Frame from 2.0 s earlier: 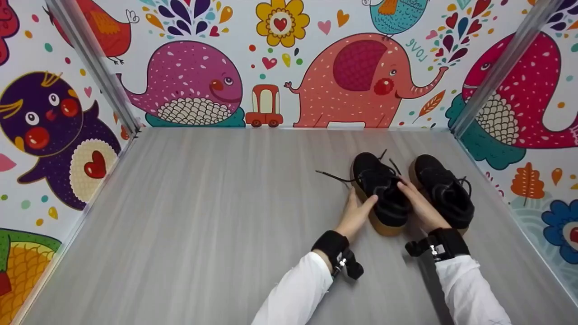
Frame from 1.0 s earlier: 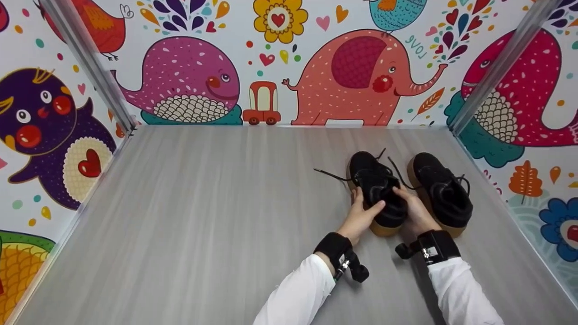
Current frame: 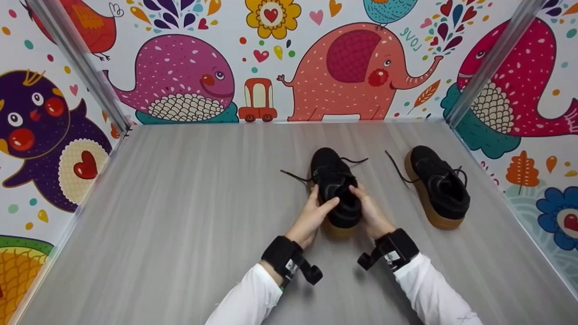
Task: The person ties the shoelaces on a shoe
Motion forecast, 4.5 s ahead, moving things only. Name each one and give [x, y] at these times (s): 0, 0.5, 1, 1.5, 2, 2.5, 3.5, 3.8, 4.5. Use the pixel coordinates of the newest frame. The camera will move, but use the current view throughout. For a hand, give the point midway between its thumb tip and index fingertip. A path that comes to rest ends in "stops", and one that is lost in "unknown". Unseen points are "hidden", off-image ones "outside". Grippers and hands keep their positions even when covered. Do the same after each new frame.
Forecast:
black shoe with tan sole: [335, 190] [319, 201] [312, 218] [311, 228] stops
black shoelace: [331, 172] [316, 183] [309, 200] [309, 209] [309, 208] [309, 208] [313, 200] [317, 193] [314, 180]
left hand: [325, 195] [308, 207] [300, 226] unknown
right hand: [349, 185] [334, 194] unknown

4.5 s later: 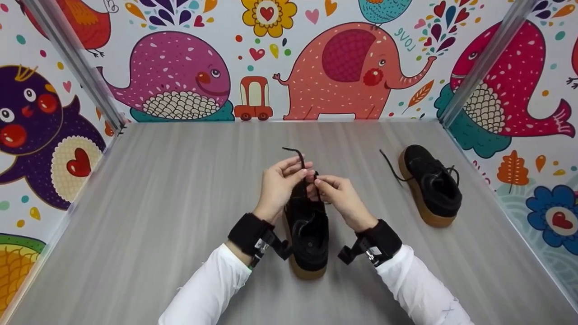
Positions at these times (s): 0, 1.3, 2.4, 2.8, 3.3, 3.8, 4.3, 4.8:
left hand: [306, 166] [329, 171] [316, 184] [305, 167] [286, 172] [278, 194] [278, 198] [279, 203]

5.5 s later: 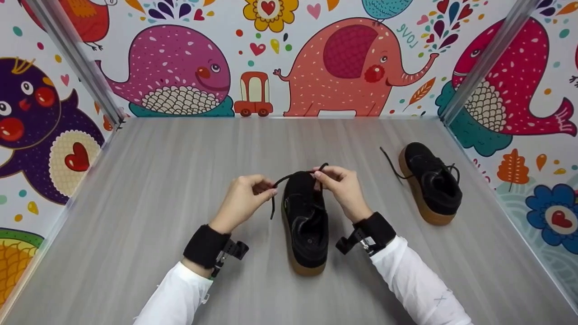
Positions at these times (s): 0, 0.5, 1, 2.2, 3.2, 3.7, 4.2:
black shoelace: [304, 176] [312, 187] [315, 194] [313, 196] [312, 194] [307, 195] [302, 195]
left hand: [277, 194] [301, 201] [310, 209] [309, 208] [308, 206] [287, 200] [266, 203]

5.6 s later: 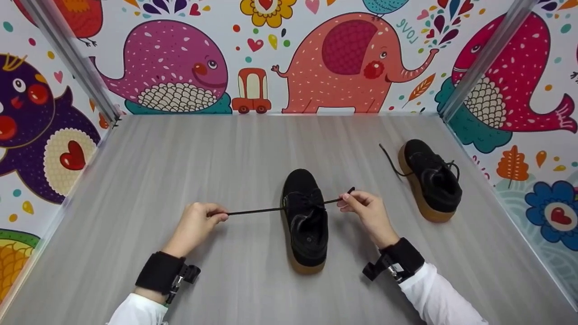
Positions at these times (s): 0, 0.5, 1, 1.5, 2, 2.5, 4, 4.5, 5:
black shoelace: [302, 205] [302, 208] [303, 207] [302, 208] [302, 209] [303, 208] [306, 201] [310, 195] [311, 188]
left hand: [228, 221] [220, 225] [217, 225] [228, 227] [236, 232] [238, 233] [285, 210] [296, 199] [308, 196]
right hand: [341, 201] [347, 203] [349, 205] [346, 200] [345, 196] [340, 195] [324, 183] [319, 180] [313, 180]

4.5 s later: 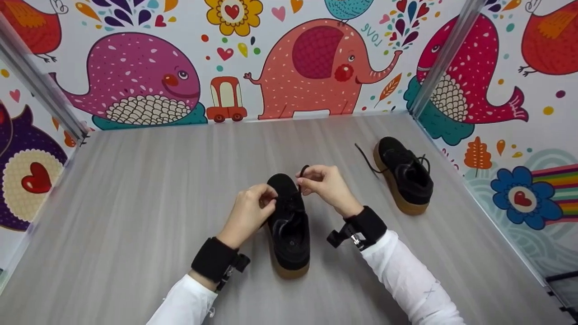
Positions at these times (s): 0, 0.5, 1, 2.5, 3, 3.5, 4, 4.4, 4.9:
black shoelace: [289, 199] [290, 192] [291, 187] [289, 185] [289, 190] [291, 194] [290, 193] [284, 195] [275, 195]
left hand: [275, 204] [287, 200] [296, 197] [291, 193] [291, 195] [289, 196] [287, 196] [276, 186] [248, 186]
right hand: [297, 183] [291, 183] [286, 184] [283, 184] [291, 197] [286, 204] stops

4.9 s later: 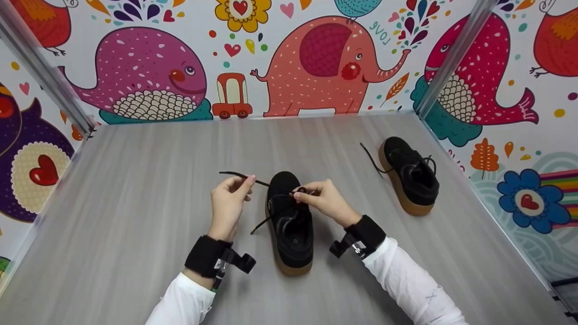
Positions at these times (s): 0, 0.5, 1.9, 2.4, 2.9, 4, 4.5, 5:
black shoelace: [280, 192] [277, 195] [281, 197] [289, 196] [292, 195] stops
left hand: [253, 183] [241, 197] [268, 200] [285, 199] [288, 197] [291, 193] [287, 188] [295, 196]

